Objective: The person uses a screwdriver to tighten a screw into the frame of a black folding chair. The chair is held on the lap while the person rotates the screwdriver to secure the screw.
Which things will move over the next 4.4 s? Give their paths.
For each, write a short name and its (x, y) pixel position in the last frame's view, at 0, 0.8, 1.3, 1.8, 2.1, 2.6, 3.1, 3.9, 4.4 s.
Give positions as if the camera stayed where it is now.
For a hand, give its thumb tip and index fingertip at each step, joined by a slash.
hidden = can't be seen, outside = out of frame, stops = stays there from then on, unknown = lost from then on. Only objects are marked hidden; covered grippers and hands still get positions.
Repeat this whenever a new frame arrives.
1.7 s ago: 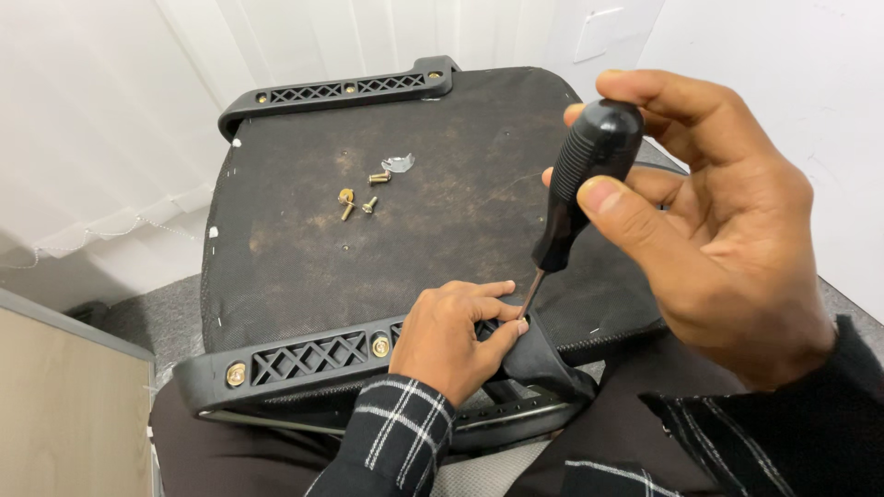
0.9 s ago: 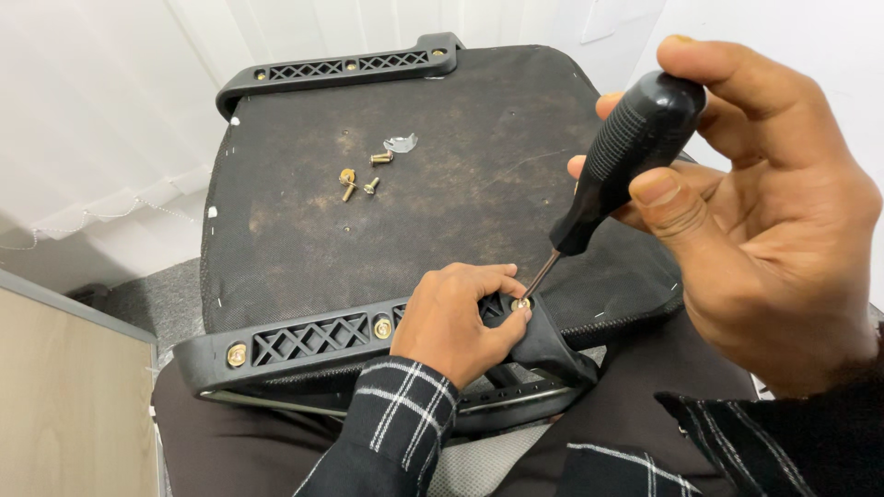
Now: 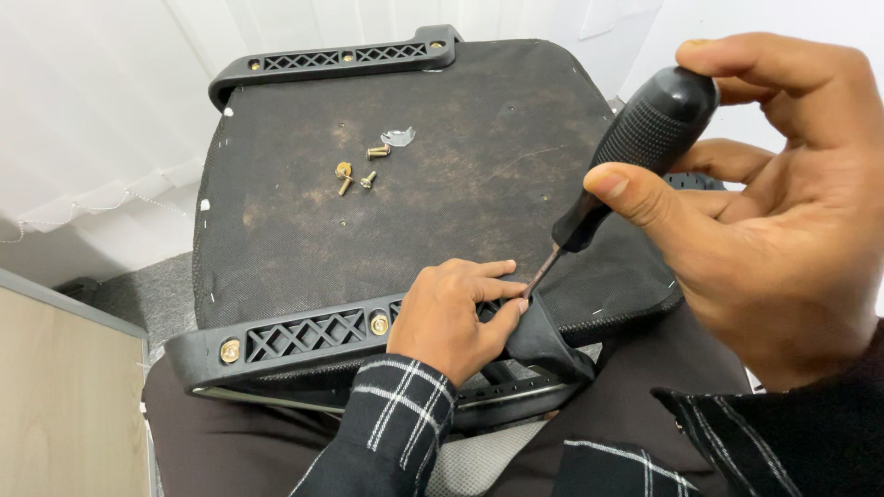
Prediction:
black-handled screwdriver: (617, 177) (574, 173) (582, 173) (584, 178) (579, 177) (584, 180) (588, 182) (582, 183) (570, 179)
brass screw: (524, 300) (516, 300) (515, 300) (509, 300) (507, 303) (506, 305) (502, 306) (505, 307) (501, 299)
left hand: (519, 302)/(521, 289) (522, 307)/(514, 294) (523, 307)/(515, 297) (533, 318)/(508, 260) (553, 363)/(500, 274) stops
right hand: (614, 176)/(703, 59) (556, 167)/(594, 56) (614, 154)/(618, 68) (582, 154)/(634, 75) (629, 161)/(634, 71) (634, 161)/(660, 91) (640, 168)/(670, 86) (594, 195)/(615, 124) (580, 189)/(604, 82)

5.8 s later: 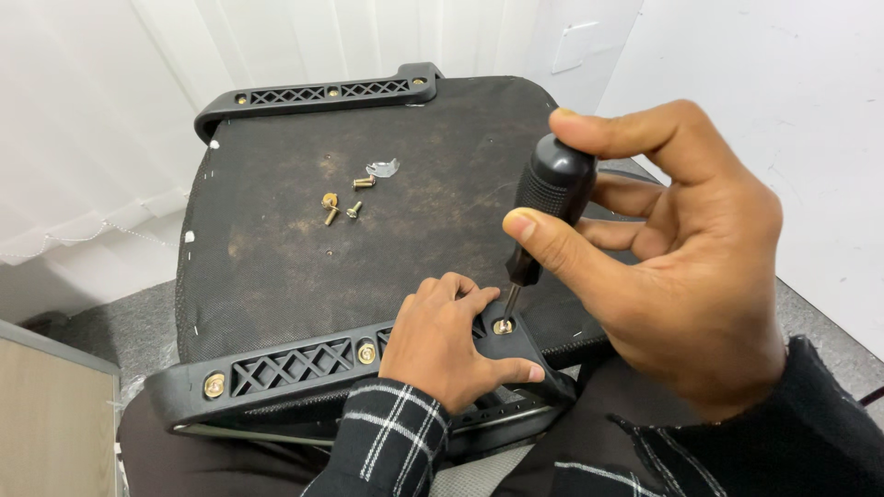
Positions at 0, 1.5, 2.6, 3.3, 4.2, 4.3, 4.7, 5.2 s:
black-handled screwdriver: (540, 224) (556, 211) (564, 209) (569, 207) (554, 223) (552, 220) (545, 215) (554, 211)
left hand: (541, 378)/(488, 296) (506, 334)/(496, 329) stops
right hand: (529, 218)/(563, 136) (590, 208)/(591, 103) (597, 200)/(604, 102) (577, 204)/(618, 112) (597, 234)/(618, 156) (584, 215)/(612, 137) (549, 215)/(577, 116) (565, 207)/(597, 120)

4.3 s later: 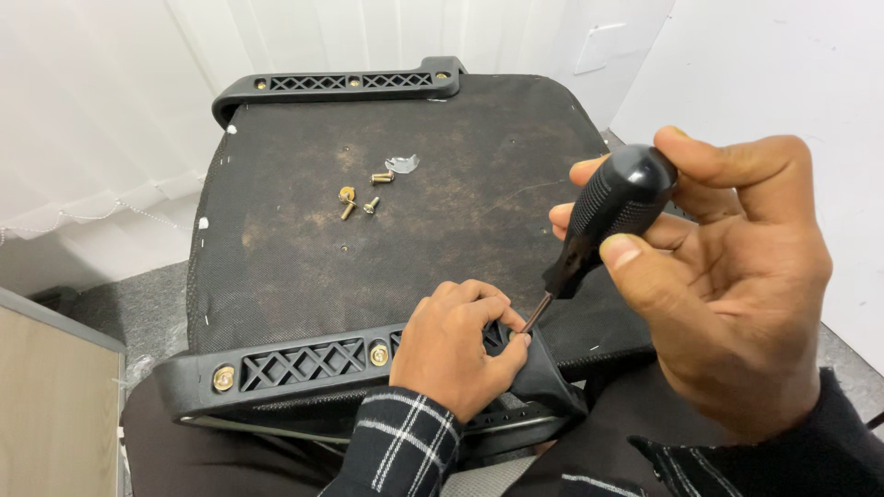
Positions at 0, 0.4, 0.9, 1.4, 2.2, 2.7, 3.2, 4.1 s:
black-handled screwdriver: (593, 231) (585, 224) (595, 221) (622, 224) (612, 221) (603, 237) (629, 227) (577, 236)
right hand: (627, 227)/(667, 147) (589, 225)/(628, 122) (607, 217)/(650, 128) (616, 203)/(701, 116) (626, 200)/(687, 105) (627, 229)/(665, 142) (663, 219)/(698, 127) (598, 231)/(635, 131)

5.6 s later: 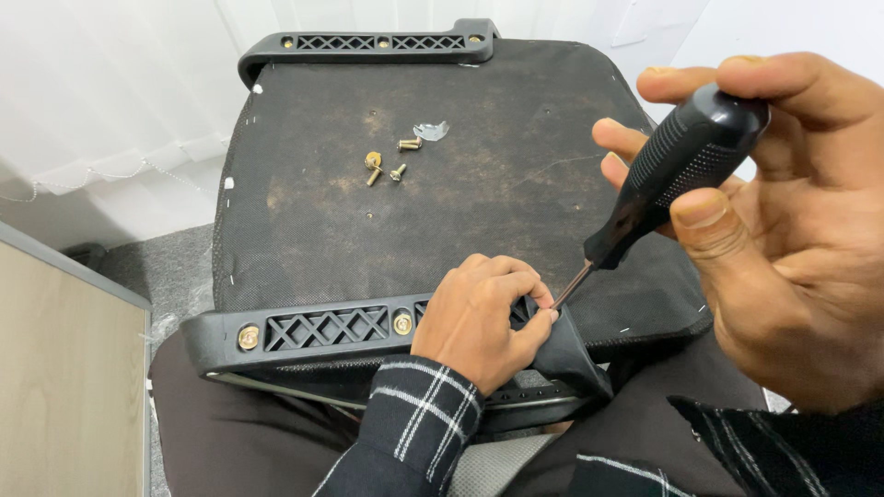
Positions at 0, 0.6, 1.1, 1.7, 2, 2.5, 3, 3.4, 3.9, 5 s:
black-handled screwdriver: (646, 196) (647, 191) (646, 181) (655, 183) (658, 185) (647, 187) (679, 174) (676, 181) (675, 183) (654, 187)
left hand: (550, 317)/(536, 313) (555, 321)/(536, 310) (554, 320)/(536, 311) (552, 322)/(536, 313) (560, 333)/(535, 299) (561, 334)/(536, 296) (554, 321)/(541, 305) stops
right hand: (676, 190)/(727, 72) (642, 183)/(736, 69) (636, 179)/(722, 47) (674, 184)/(736, 55) (654, 190)/(723, 68) (674, 193)/(717, 71) (695, 167)/(662, 168) (677, 179)/(659, 181) (674, 180)/(661, 178) (694, 188)/(721, 90)

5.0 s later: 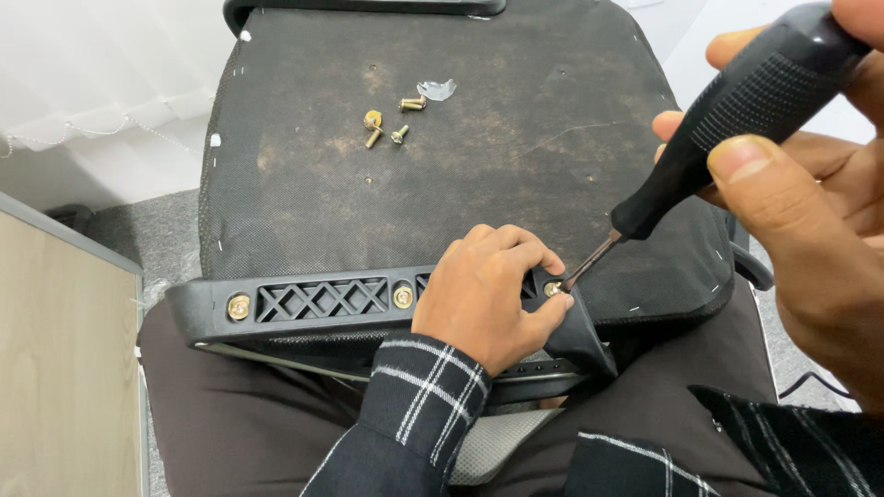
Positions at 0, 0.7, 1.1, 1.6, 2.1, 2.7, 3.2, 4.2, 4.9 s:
black-handled screwdriver: (696, 152) (687, 146) (683, 149) (690, 145) (673, 164) (684, 166) (662, 162) (694, 162) (671, 166)
left hand: (565, 302)/(549, 280) (567, 302)/(551, 278) (588, 337)/(547, 254) (590, 337)/(552, 258) (589, 337)/(552, 259) (588, 334)/(548, 261) (570, 300)/(552, 289) (564, 307)/(555, 297) (565, 301)/(552, 299)
right hand: (744, 153)/(792, 34) (682, 155)/(750, 61) (720, 144)/(758, 4) (736, 141)/(763, 1) (683, 180)/(758, 27) (771, 168)/(807, 21) (663, 159)/(743, 14) (708, 153)/(821, 13) (713, 167)/(774, 25)

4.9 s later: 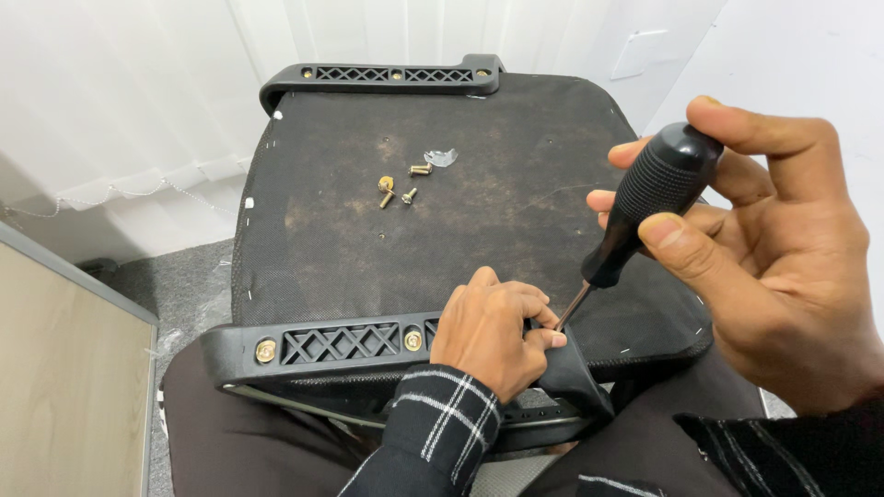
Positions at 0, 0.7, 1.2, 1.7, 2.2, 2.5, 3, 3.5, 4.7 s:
black-handled screwdriver: (633, 221) (639, 222) (630, 224) (630, 226) (651, 218) (667, 212) (655, 211) stops
brass screw: (552, 333) (552, 334) (562, 331) (568, 330) (570, 327) (567, 326) (562, 328) stops
right hand: (666, 222)/(697, 119) (653, 225)/(706, 125) (625, 223)/(702, 135) (632, 231)/(684, 145) (649, 208)/(743, 125) (663, 195)/(771, 108) (675, 219)/(698, 100) (668, 206)/(704, 94) (696, 206)/(746, 119)

